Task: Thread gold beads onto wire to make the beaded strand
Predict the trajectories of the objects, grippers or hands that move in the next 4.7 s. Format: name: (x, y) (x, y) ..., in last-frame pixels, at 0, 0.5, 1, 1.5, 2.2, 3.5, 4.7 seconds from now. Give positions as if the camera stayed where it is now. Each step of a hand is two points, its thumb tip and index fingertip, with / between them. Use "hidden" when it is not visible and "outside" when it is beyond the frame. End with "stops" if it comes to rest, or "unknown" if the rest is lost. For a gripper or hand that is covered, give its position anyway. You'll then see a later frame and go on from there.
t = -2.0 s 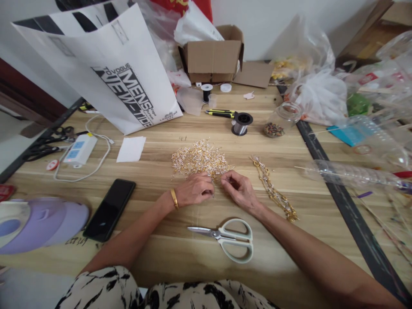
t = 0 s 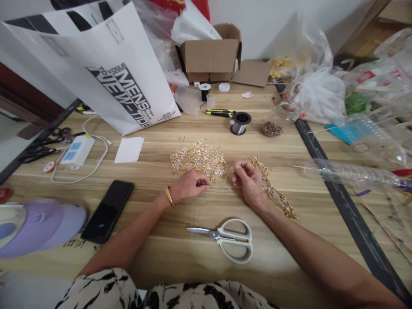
right hand: (236, 165)/(236, 170) (235, 166)/(235, 170) (234, 166)/(235, 171) (235, 166)/(235, 171) (234, 166)/(234, 171) (233, 167)/(233, 172) (227, 175)/(227, 177)

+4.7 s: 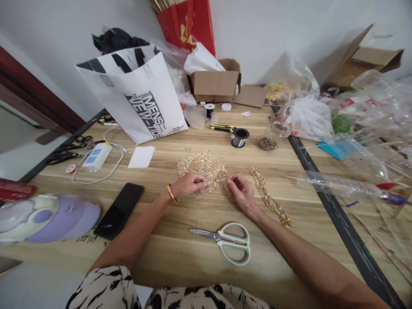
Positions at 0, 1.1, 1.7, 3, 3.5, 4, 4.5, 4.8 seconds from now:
thin wire with gold beads: (222, 182) (215, 187) (218, 185) (215, 186) (219, 185) (216, 187) stops
left hand: (209, 186)/(207, 190) (218, 193)/(216, 198) (217, 188)/(216, 192) (219, 193)/(214, 197) (220, 197)/(215, 198) stops
right hand: (228, 181)/(228, 183) (220, 193)/(216, 193) (223, 187)/(221, 189) (219, 189)/(216, 190) (223, 187)/(220, 187) (219, 191)/(216, 192) stops

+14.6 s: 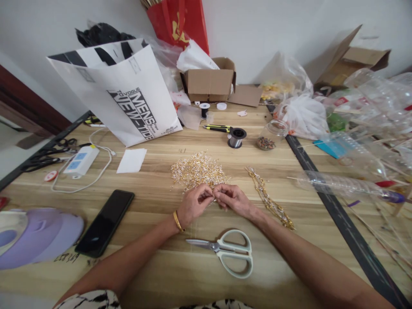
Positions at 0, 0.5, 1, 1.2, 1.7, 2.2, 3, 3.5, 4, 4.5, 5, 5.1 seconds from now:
left hand: (214, 198)/(213, 198) (215, 198)/(214, 198) (213, 194)/(210, 197) (212, 190)/(209, 194) (210, 190)/(208, 193) (211, 190)/(208, 193) (212, 190)/(208, 194) (215, 194)/(211, 198) (214, 190)/(210, 195) (220, 204)/(216, 196) (220, 207)/(220, 201) (221, 205)/(219, 202)
right hand: (215, 194)/(216, 199) (216, 194)/(216, 199) (218, 190)/(214, 193) (219, 190)/(213, 187) (216, 198)/(210, 194) (215, 201)/(208, 188) (214, 197)/(213, 195) (213, 199)/(213, 199) (217, 191)/(218, 195) (220, 187)/(220, 190) stops

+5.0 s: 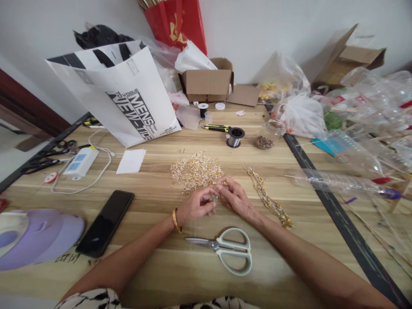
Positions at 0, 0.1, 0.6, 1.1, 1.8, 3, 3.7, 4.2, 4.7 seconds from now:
left hand: (219, 205)/(219, 200) (220, 204)/(218, 201) (218, 207)/(216, 200) (220, 203)/(215, 202) (218, 193)/(217, 198) (210, 185)/(206, 189) (209, 184)/(205, 188) (209, 186)/(206, 190) (208, 188)/(206, 191)
right hand: (218, 187)/(218, 190) (218, 186)/(218, 189) (220, 184)/(221, 188) (219, 185)/(219, 188) (217, 188)/(218, 192) (218, 189)/(217, 188) (217, 194)/(213, 198) (216, 198)/(214, 204) (215, 203)/(210, 202)

